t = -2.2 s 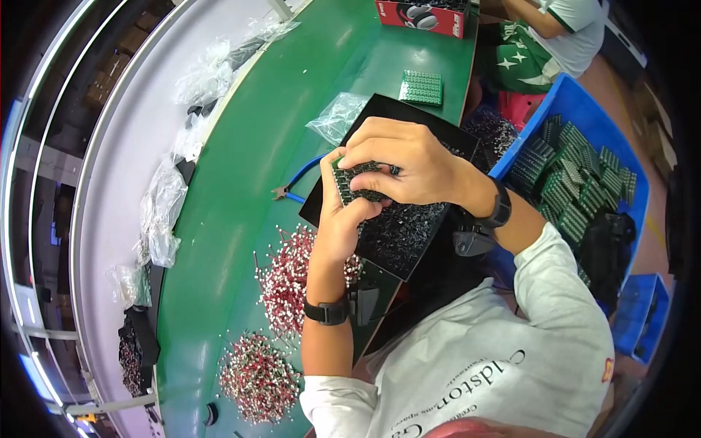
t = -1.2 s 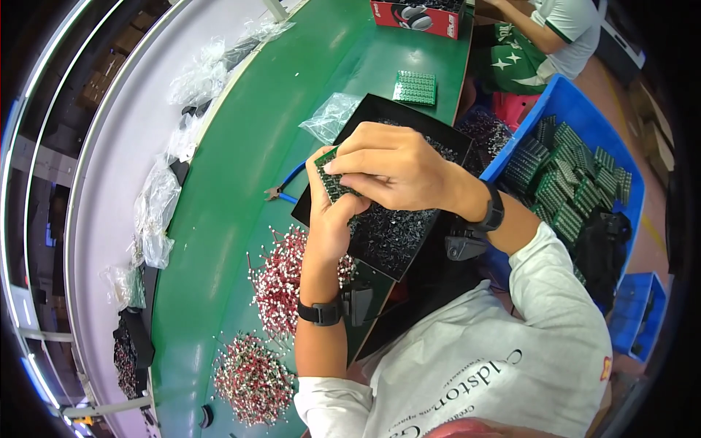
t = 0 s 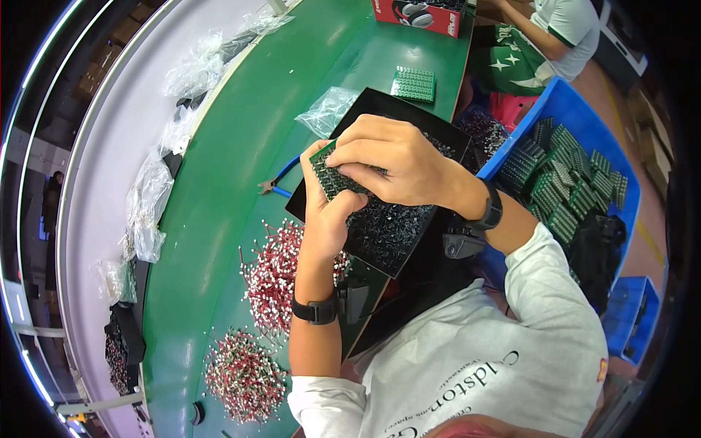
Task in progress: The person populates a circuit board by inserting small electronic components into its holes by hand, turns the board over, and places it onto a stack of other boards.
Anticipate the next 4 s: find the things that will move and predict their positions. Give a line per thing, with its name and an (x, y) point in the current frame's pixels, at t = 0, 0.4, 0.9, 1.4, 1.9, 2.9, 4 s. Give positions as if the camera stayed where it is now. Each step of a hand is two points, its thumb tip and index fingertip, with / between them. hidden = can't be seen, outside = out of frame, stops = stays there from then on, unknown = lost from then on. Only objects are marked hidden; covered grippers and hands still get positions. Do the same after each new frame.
right hand: (346, 171)/(335, 162) (356, 158)/(349, 143) (352, 163)/(344, 153) (357, 155)/(345, 143) (362, 145)/(354, 137) (369, 134)/(364, 125) (362, 138)/(358, 130)

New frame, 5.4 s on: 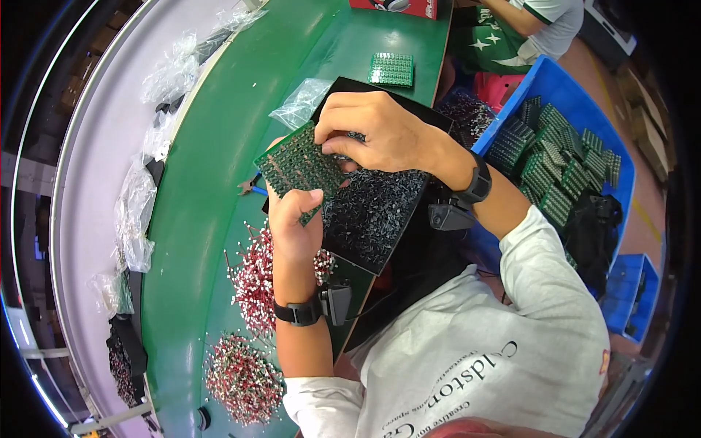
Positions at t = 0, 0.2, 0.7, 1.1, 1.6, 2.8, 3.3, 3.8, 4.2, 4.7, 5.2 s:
left hand: (309, 192)/(313, 139) (311, 190)/(305, 137) (318, 195)/(304, 138) (319, 193)/(302, 135) (321, 194)/(298, 137) (324, 194)/(302, 138) (335, 188)/(301, 137) (324, 185)/(300, 139) (327, 187)/(303, 139) (322, 191)/(303, 141) (321, 193)/(303, 139)
right hand: (331, 147)/(325, 137) (336, 143)/(329, 131) (325, 151)/(318, 143) (328, 149)/(318, 136) (321, 159)/(313, 153) (326, 165)/(323, 152) (313, 178)/(305, 174) (320, 173)/(304, 170) (321, 176)/(311, 177) (316, 174)/(306, 169) (330, 162)/(323, 158)

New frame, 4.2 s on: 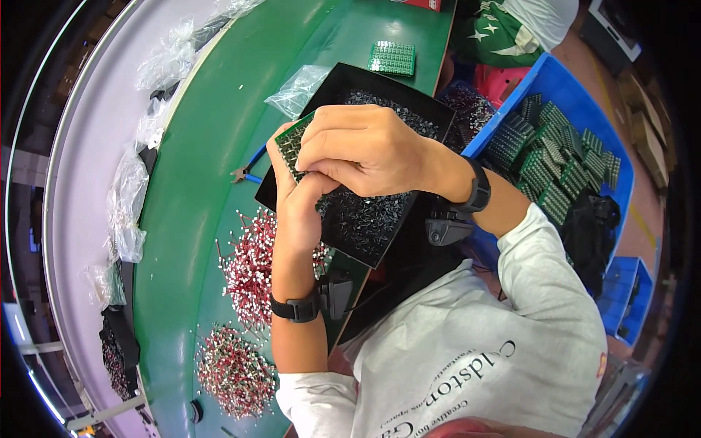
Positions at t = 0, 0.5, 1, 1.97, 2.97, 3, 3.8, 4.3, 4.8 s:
green circuit board: (299, 150) (295, 152) (297, 155) (294, 155) (295, 156) (294, 156) (284, 157) (288, 154) (282, 155)
left hand: (323, 176)/(298, 126) (316, 180)/(298, 128) (316, 182)/(298, 126) (309, 180)/(295, 127) (297, 176)/(299, 133) (297, 176)/(299, 132) (303, 185)/(295, 121) (298, 182)/(279, 129) (292, 183)/(281, 139)
right hand: (316, 164)/(305, 165) (311, 162)/(300, 156) (326, 150)/(319, 145) (327, 138)/(319, 129) (322, 134)/(319, 128) (323, 131)/(321, 126) (333, 113)/(333, 108) (325, 130)/(319, 129) (327, 135)/(322, 129)

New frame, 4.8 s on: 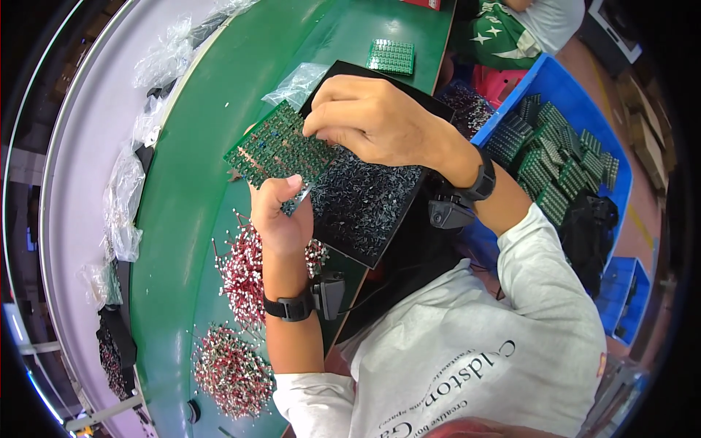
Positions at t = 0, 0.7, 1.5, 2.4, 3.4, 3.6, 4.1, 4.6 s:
left hand: (290, 181)/(280, 136) (289, 183)/(279, 130) (300, 185)/(281, 125) (298, 187)/(278, 126) (311, 191)/(283, 120) (299, 191)/(278, 126) (307, 192)/(283, 124) (317, 188)/(275, 122)
right hand: (326, 132)/(321, 127) (332, 133)/(325, 131) (323, 140)/(324, 139) (322, 145)/(324, 140) (316, 152)/(308, 153) (318, 138)/(319, 135) (314, 159)/(309, 159) (313, 166)/(296, 169)

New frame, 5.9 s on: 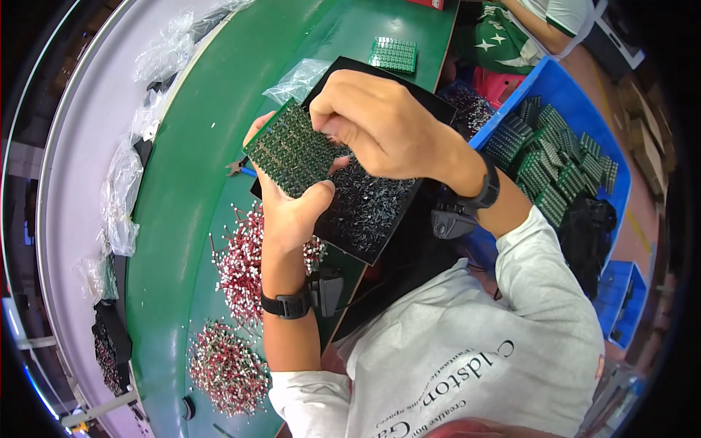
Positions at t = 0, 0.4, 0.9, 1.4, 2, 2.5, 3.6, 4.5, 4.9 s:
green circuit board: (290, 148) (294, 146) (293, 146) (293, 143) (289, 149) (284, 150) (282, 154) (276, 155) (274, 156)
left hand: (329, 181)/(275, 111) (347, 176)/(281, 112) (335, 174)/(278, 110) (352, 175)/(280, 112) (283, 153)/(269, 102) (223, 156)/(281, 100) (220, 156)/(276, 103) stops
right hand: (326, 128)/(325, 124) (317, 174)/(302, 172) (326, 135)/(320, 136) (328, 177)/(304, 179) (327, 135)/(328, 130) (315, 186)/(298, 188) (312, 169)/(311, 164) (317, 186)/(305, 183) (313, 183)/(306, 182)

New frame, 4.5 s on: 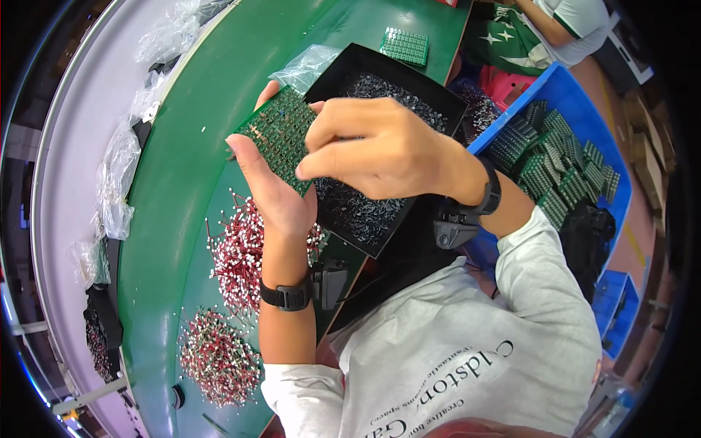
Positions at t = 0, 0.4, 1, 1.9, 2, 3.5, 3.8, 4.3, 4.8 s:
right hand: (324, 172)/(312, 169) (320, 169)/(313, 167) (327, 153)/(326, 146) (332, 140)/(328, 139) (330, 145)/(324, 145) (333, 163)/(324, 156) (328, 176)/(314, 175) (325, 150)/(314, 147) (327, 143)/(322, 138)

